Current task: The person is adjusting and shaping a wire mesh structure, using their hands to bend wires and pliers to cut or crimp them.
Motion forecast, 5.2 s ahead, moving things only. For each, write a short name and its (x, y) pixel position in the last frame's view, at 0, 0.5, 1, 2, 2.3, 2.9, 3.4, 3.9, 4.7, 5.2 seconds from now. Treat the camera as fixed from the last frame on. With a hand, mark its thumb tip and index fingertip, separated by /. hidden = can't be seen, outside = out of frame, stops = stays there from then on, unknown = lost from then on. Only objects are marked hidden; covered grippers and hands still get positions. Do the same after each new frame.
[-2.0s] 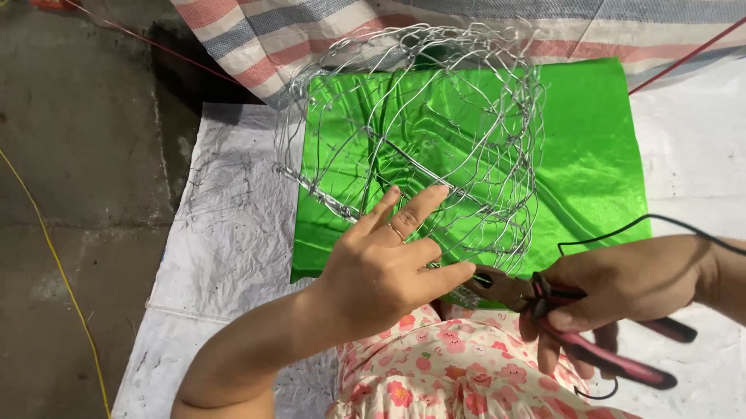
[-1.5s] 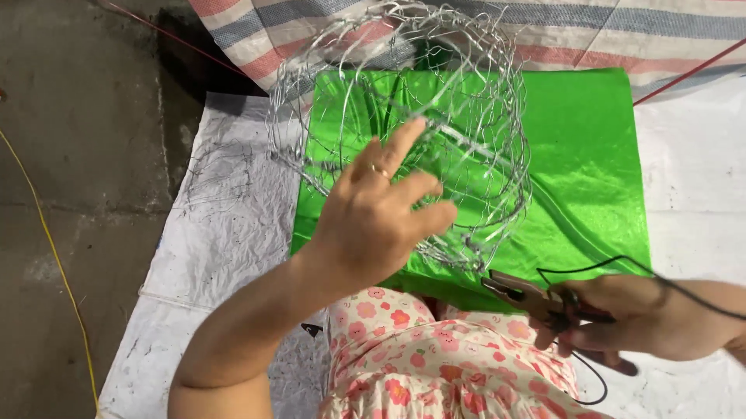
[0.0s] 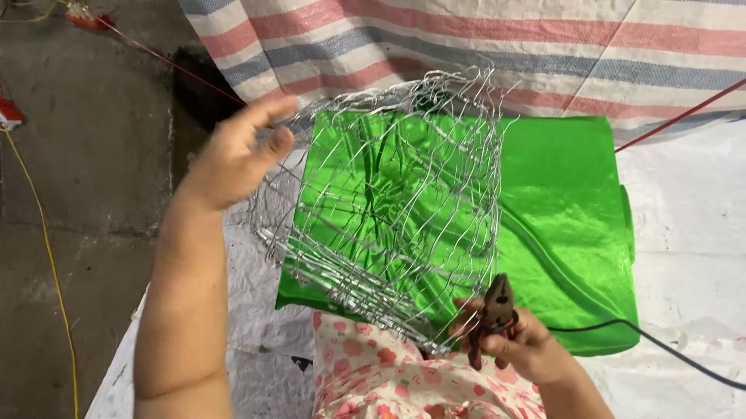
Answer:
silver wire mesh basket: (385, 209) (368, 218) (403, 137) (423, 195) stops
red and black pliers: (494, 321) (501, 329) (531, 226) (528, 316) (484, 329) (467, 323) (470, 333) (468, 333) (506, 329) (504, 326)
left hand: (293, 144)/(294, 105) (244, 205)/(248, 146) (316, 209)/(316, 204) (388, 329)/(375, 321) (407, 330)/(406, 322) (427, 328)/(427, 316) (435, 324)/(436, 319) (439, 326)/(432, 322) (378, 233)/(371, 218) (404, 225)/(394, 212)
right hand: (486, 345)/(466, 305) (485, 356)/(466, 318) (515, 230)/(514, 213) (505, 322)/(507, 301) (467, 343)/(461, 326) (453, 339)/(451, 314) (453, 342)/(454, 313) (452, 342)/(451, 311) (480, 336)/(483, 304) (480, 335)/(483, 303)

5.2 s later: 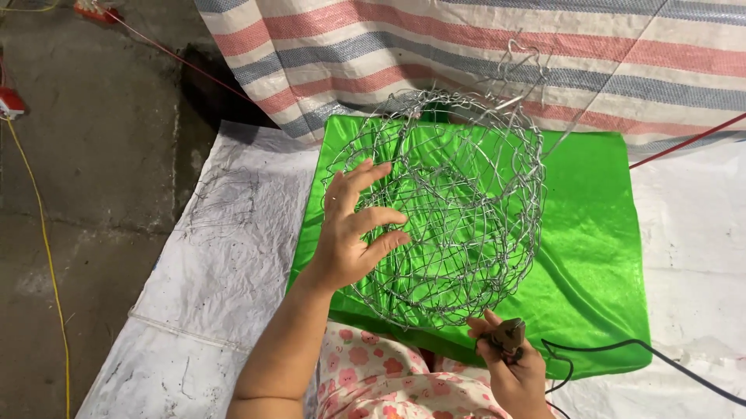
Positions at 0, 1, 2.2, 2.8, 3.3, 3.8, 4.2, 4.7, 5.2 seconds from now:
silver wire mesh basket: (434, 207) (436, 208) (419, 164) (427, 165) (425, 165) (426, 167) (425, 167) (426, 163) (427, 170)
red and black pliers: (508, 340) (494, 333) (529, 316) (517, 274) (523, 279) stops
left hand: (411, 237)/(402, 224) (363, 224)/(360, 213) (378, 208)/(386, 226) (425, 251)/(397, 222) (442, 249)/(430, 232) (433, 242)/(436, 239) (437, 246)/(436, 242) (436, 243)/(432, 245) (388, 252)/(399, 241)
right hand: (483, 348)/(487, 315) (472, 343)/(473, 311) (509, 321)/(512, 289) (504, 271)/(517, 269) (519, 267)/(537, 257) (466, 190)/(452, 179) (468, 209)/(454, 208) (455, 235)/(453, 227) (442, 212)/(460, 204)

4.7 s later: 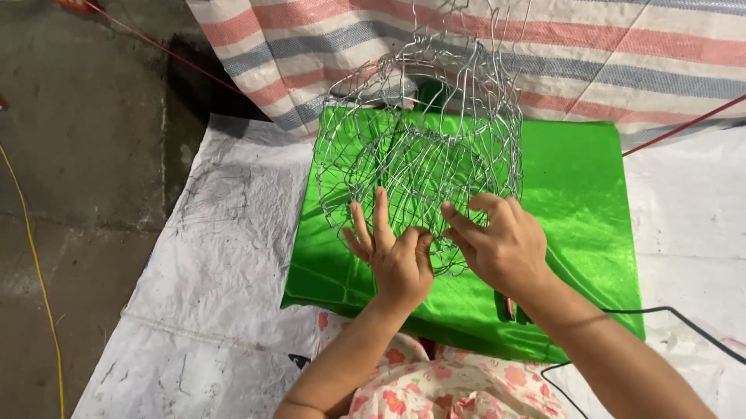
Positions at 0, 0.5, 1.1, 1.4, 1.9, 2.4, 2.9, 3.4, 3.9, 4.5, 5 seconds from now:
left hand: (433, 236)/(428, 238) (386, 245)/(396, 235) (406, 251)/(402, 237) (418, 248)/(412, 238) (417, 241)/(411, 250) (419, 243)/(408, 253) (416, 240)/(408, 254) (425, 238)/(402, 235) (433, 221)/(419, 223) (452, 272)/(444, 263) (439, 264)/(440, 252)
right hand: (451, 227)/(449, 220) (438, 205)/(456, 197) (440, 203)/(451, 181) (446, 197)/(455, 181) (450, 195)/(457, 183) (456, 175)/(462, 173) (456, 185)/(463, 171) (443, 173)/(467, 199) (447, 231)/(449, 242) (465, 290)/(464, 295) (447, 284)/(447, 282)

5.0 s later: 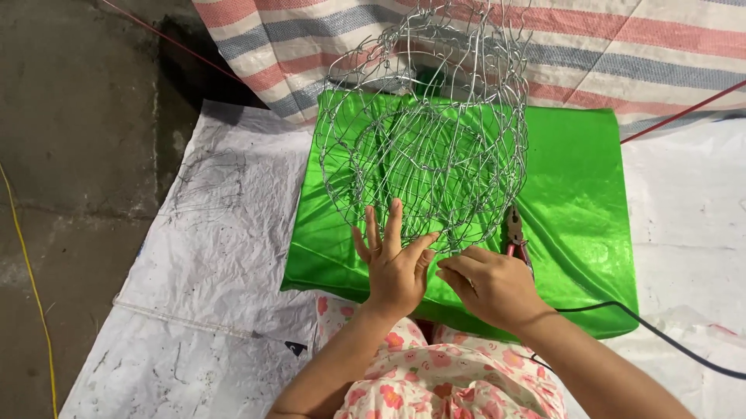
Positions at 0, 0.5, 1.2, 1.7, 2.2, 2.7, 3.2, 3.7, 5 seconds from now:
left hand: (437, 246)/(438, 235) (434, 246)/(432, 242) (432, 245)/(433, 246) (443, 233)/(436, 231) (441, 230)/(432, 230) (446, 229)/(434, 229) (447, 227)/(435, 227) (445, 229)/(436, 233) (448, 234)/(437, 240)
right hand: (445, 266)/(445, 265) (447, 249)/(468, 225) (443, 238)/(460, 211) (447, 230)/(458, 211) (449, 206)/(447, 204) (457, 200)/(453, 205) (454, 204)/(441, 206) (457, 201)/(443, 191) (448, 225)/(462, 198)

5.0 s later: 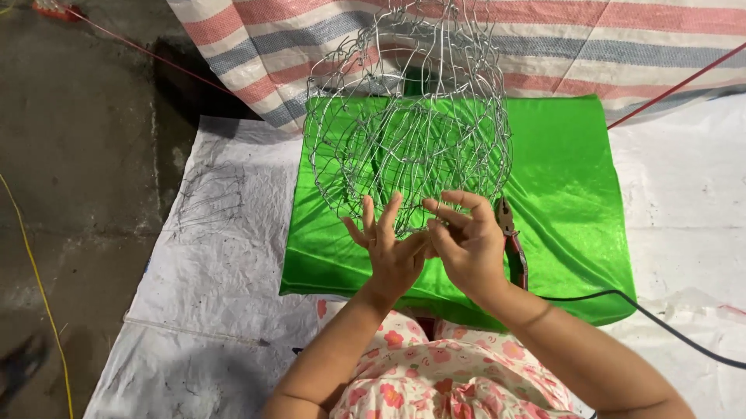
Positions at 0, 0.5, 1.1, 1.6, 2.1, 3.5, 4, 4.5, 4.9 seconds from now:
silver wire mesh basket: (410, 123) (406, 132) (407, 126) (410, 128) (422, 133) stops
left hand: (436, 232)/(426, 238) (437, 231)/(428, 234) (425, 238)/(425, 215) (430, 250)/(426, 237) (424, 247)/(421, 248) (393, 251)/(409, 249) (394, 251)/(413, 251) (411, 258)/(417, 255) (411, 251)/(415, 251)
right hand: (433, 222)/(445, 195) (430, 219)/(441, 212) (458, 300)/(443, 293) (446, 296)/(442, 309) (423, 292)/(421, 283) (420, 270)/(412, 250) (428, 270)/(418, 250) (430, 251)/(420, 253) (438, 270)/(415, 257)

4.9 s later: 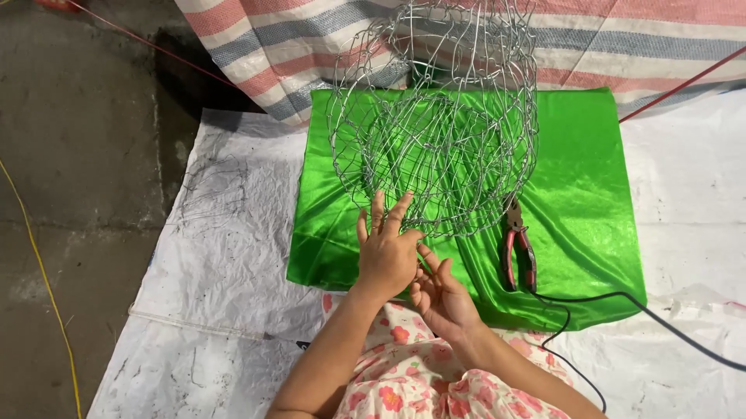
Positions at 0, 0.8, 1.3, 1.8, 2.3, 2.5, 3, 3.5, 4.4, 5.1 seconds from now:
left hand: (416, 240)/(421, 240) (416, 243)/(423, 239) (422, 225)/(423, 219) (431, 203)/(419, 200) (438, 200)/(422, 194) (439, 204)/(423, 204) (440, 202)/(421, 205) (443, 201)/(426, 206) (437, 195)/(424, 204) (446, 211)/(426, 198)
right hand: (443, 260)/(420, 246) (435, 232)/(427, 238) (431, 228)/(422, 239) (433, 220)/(422, 220) (435, 216)/(428, 216) (431, 211)/(420, 212) (438, 235)/(441, 213) (455, 202)/(452, 188) (463, 190)/(464, 183) (454, 199)/(454, 192)

